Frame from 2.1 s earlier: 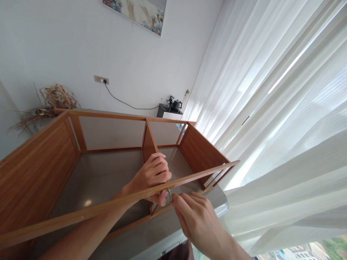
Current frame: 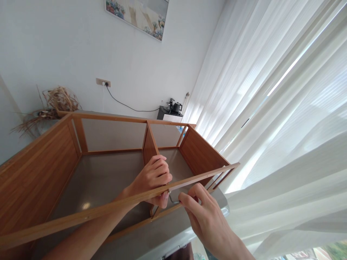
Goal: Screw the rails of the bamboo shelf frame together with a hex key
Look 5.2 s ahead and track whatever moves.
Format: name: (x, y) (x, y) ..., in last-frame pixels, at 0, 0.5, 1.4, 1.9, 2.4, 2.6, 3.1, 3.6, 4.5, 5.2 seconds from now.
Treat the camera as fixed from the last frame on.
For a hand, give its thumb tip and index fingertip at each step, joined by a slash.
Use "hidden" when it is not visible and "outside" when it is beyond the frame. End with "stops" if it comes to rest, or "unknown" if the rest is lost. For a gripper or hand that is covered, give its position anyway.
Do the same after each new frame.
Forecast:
right hand: (189, 199)/(180, 204) (192, 197)/(183, 203) (190, 196)/(179, 198) (190, 194)/(179, 196) (175, 207)/(172, 209) (171, 209)/(169, 213) (178, 209)/(174, 212) (183, 201)/(176, 203) (188, 202)/(176, 193) (170, 211)/(168, 216)

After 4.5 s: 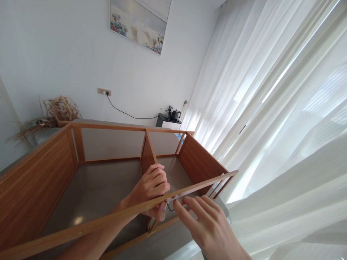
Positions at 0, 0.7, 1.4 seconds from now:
right hand: (186, 213)/(174, 204) (168, 224)/(166, 230) (185, 219)/(176, 213)

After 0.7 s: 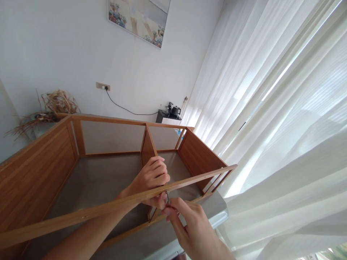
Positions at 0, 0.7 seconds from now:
right hand: (168, 212)/(166, 217) (184, 207)/(176, 201)

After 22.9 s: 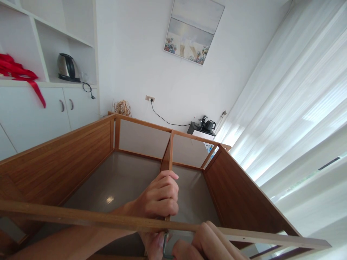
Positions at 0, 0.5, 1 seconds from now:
left hand: (173, 233)/(172, 217) (172, 233)/(171, 218) (167, 235)/(168, 224)

